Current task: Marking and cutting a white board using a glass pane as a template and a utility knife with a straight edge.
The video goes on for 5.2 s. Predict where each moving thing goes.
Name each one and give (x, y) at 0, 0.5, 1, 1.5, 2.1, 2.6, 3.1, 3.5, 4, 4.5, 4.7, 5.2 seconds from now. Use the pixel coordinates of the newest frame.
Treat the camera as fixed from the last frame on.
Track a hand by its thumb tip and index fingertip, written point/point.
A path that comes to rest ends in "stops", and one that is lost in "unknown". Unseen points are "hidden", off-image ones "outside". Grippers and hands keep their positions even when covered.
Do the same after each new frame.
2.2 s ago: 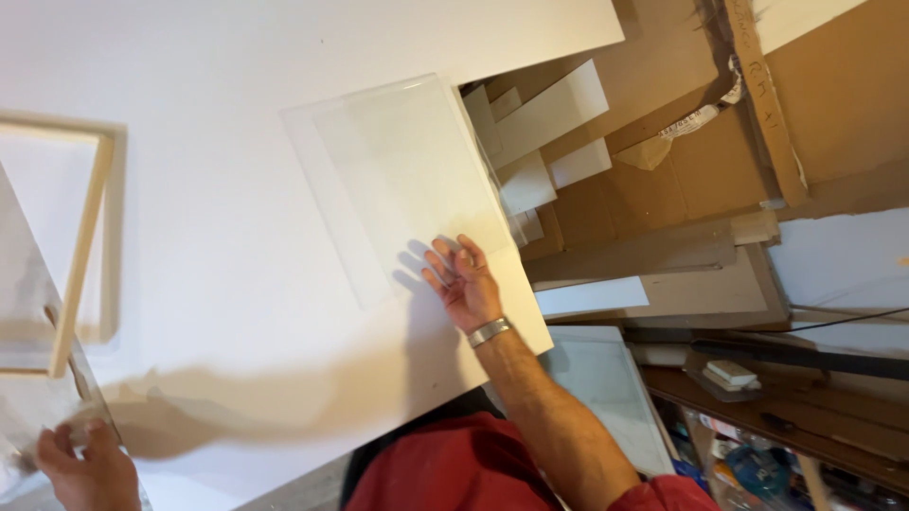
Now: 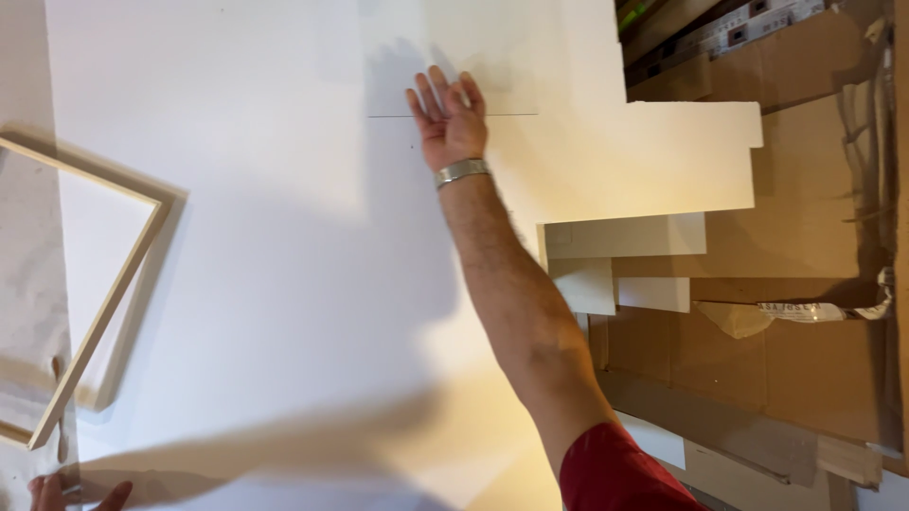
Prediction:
clear glass pane: (449, 43) (403, 52) (401, 52) (404, 50) (396, 179) (247, 493) outside outside outside (224, 507) outside outside
left hand: (103, 481)/(57, 476) (138, 488)/(85, 487) (137, 487)/(86, 486) (134, 482)/(71, 477) (77, 498)/(69, 472) outside outside outside outside outside outside outside
right hand: (454, 87)/(463, 77) (411, 95)/(421, 87) (413, 94)/(419, 85) (414, 87)/(421, 80) (479, 203)/(459, 194) (350, 485)/(340, 478) (315, 504)/(325, 478) outside/(325, 483) outside outside outside outside

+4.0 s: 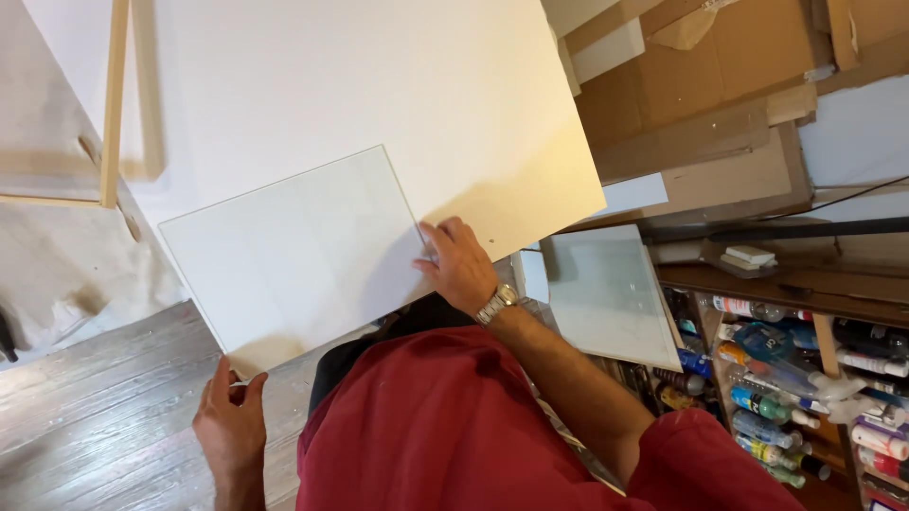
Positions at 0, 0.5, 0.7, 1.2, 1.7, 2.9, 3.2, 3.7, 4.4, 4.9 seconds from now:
clear glass pane: (301, 255) (306, 258) (304, 261) (310, 258) (310, 260) (313, 277) (481, 223) (496, 180) (496, 183) (491, 190)
left hand: (263, 379)/(227, 355) (258, 373)/(225, 354) (250, 366)/(224, 354) (238, 361)/(225, 355) (221, 351)/(228, 354) (212, 388)/(249, 374) (444, 277)/(458, 268) (442, 275)/(431, 250) (450, 294)/(429, 251) (448, 306)/(414, 261)
right hand: (415, 263)/(421, 226) (544, 251)/(547, 233) (449, 253)/(446, 233) (415, 263)/(418, 235) (405, 265)/(413, 233) (417, 253)/(415, 228) (604, 226)/(532, 184) (580, 159)/(585, 149) (575, 159)/(580, 157) (591, 152)/(588, 154)

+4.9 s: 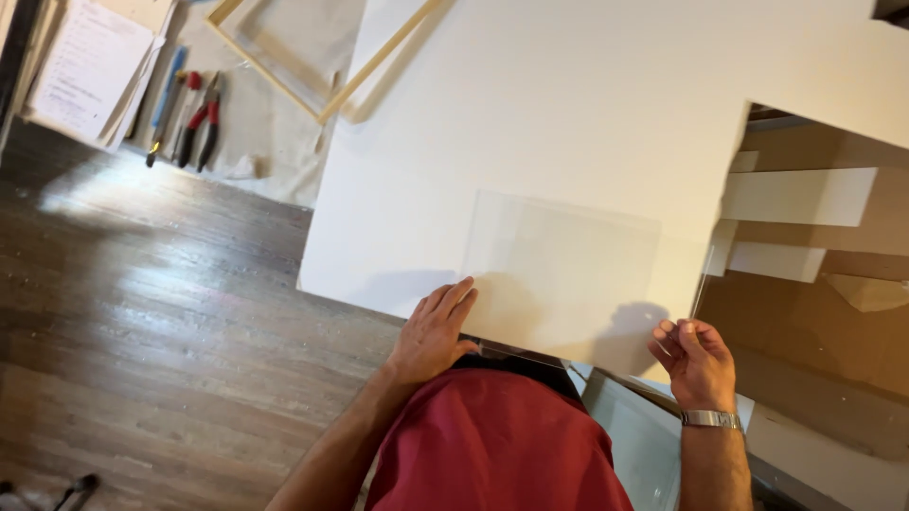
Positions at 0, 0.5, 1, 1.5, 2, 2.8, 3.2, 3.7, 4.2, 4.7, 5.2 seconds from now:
clear glass pane: (575, 288) (431, 240) (406, 231) (405, 230) (406, 232) (410, 235) (407, 236) (402, 239) (392, 231) stops
left hand: (473, 348)/(474, 294) (332, 307)/(321, 269) (316, 296)/(305, 270) (316, 292)/(305, 269) (317, 289)/(306, 271) (317, 292)/(298, 261) (319, 293)/(306, 255) (321, 297)/(310, 257) (308, 229)/(301, 205) (336, 191)/(328, 173) (334, 189)/(329, 170)
right hand: (687, 321)/(683, 321) (527, 265)/(526, 267) (496, 241)/(519, 219) (506, 200)/(510, 177) (510, 208)/(513, 186) (495, 276)/(513, 241) (467, 333)/(496, 292) (468, 329)/(487, 293) (466, 329)/(490, 287) stops

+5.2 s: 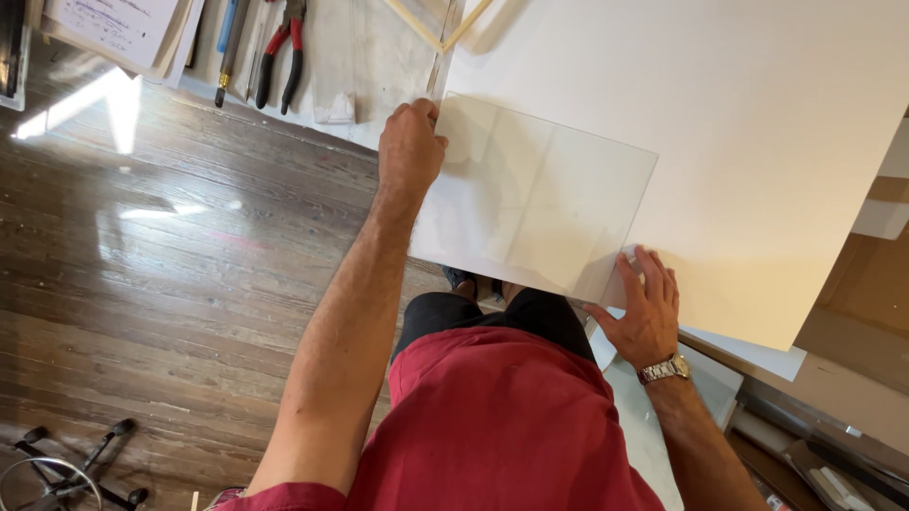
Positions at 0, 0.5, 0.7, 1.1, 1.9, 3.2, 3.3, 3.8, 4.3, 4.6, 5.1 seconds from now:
clear pen with red cap: (260, 43) (260, 43) (260, 43) (260, 43) (260, 43) (260, 43) (260, 43) (260, 43) (260, 43) (281, 17) outside
left hand: (441, 144)/(435, 121) (431, 220)/(417, 200) (424, 249)/(413, 229) (420, 247)/(410, 219) (445, 126)/(436, 120) (441, 116)/(445, 101) (440, 118)/(449, 109) (508, 180)/(460, 121) (486, 167)/(476, 155) (476, 151)/(475, 152) (473, 143)/(458, 116)
right hand: (585, 299)/(620, 257) (586, 302)/(624, 260) (587, 301)/(625, 260) (587, 302)/(624, 262) (592, 305)/(623, 262) (586, 307)/(625, 256) (581, 307)/(621, 248) (536, 191)/(541, 164) (240, 57)/(250, 57) (245, 64)/(261, 65) outside

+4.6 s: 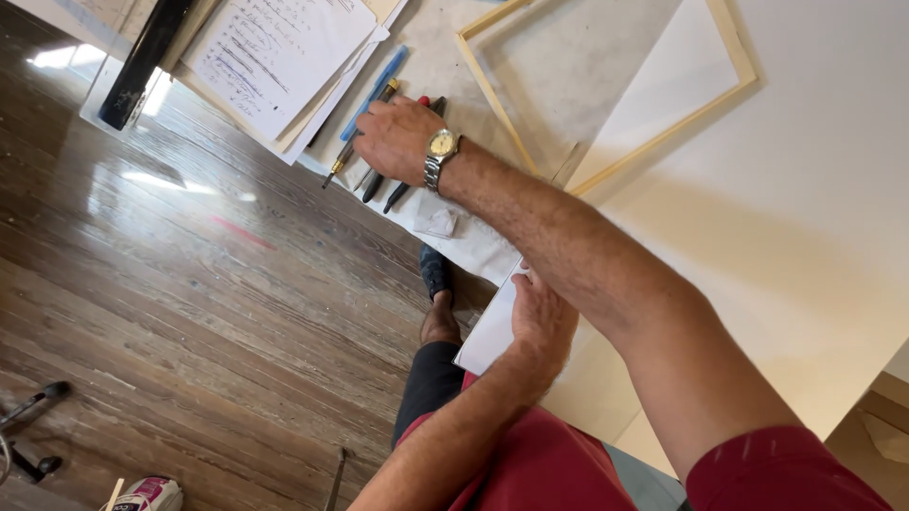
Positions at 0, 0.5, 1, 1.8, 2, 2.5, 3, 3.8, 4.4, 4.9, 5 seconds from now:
clear glass pane: (582, 355) (582, 355) (582, 355) (590, 340) stops
clear pen with red cap: (412, 116) (486, 152) (622, 244) (702, 387) (704, 383) (695, 374) (739, 386) (611, 231) (622, 226) (718, 291) (737, 302)
left hand: (563, 301)/(556, 294) (556, 284)/(547, 252) (563, 314)/(547, 256) (555, 296)/(545, 253) (555, 294)/(546, 251) (558, 289)/(551, 243) (564, 285)/(547, 236) (586, 317)/(555, 248) (587, 320)/(556, 246) (592, 325)/(563, 253) (592, 325)/(562, 253)
right hand: (364, 150)/(378, 153) (482, 138)/(483, 108) (600, 238)/(596, 234) (653, 388)/(682, 373) (652, 395)/(684, 372) (649, 391)/(677, 369) (703, 386)/(708, 372) (595, 230)/(591, 233) (614, 236)/(605, 239) (699, 297)/(694, 301) (718, 307)/(712, 312)

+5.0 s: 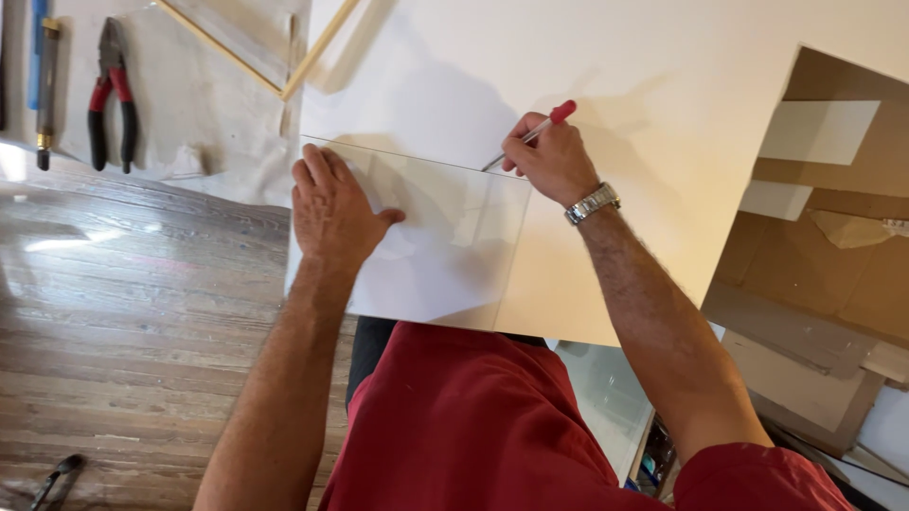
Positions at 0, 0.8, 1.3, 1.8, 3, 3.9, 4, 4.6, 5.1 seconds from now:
clear glass pane: (406, 236) (406, 236) (406, 236) (406, 236) (405, 238) (616, 282) (621, 285) (617, 275) (613, 271)
clear pen with red cap: (530, 136) (583, 222) (575, 224) (549, 314) (536, 311) (703, 341) (704, 340) (679, 339) (677, 338)
left hand: (401, 219)/(325, 153) (398, 219)/(323, 157) (395, 218)/(321, 156) (395, 216)/(323, 158) (311, 266)/(285, 242) (546, 311)/(531, 284) (553, 338)/(542, 296) (553, 346)/(544, 317) (555, 345)/(548, 324)
right hand: (505, 149)/(508, 157) (569, 212)/(559, 204) (561, 214)/(552, 207) (534, 302)/(527, 295) (508, 312)/(508, 304) (679, 346)/(691, 334) (672, 356)/(703, 325) (668, 361)/(693, 321) (668, 357)/(686, 318)

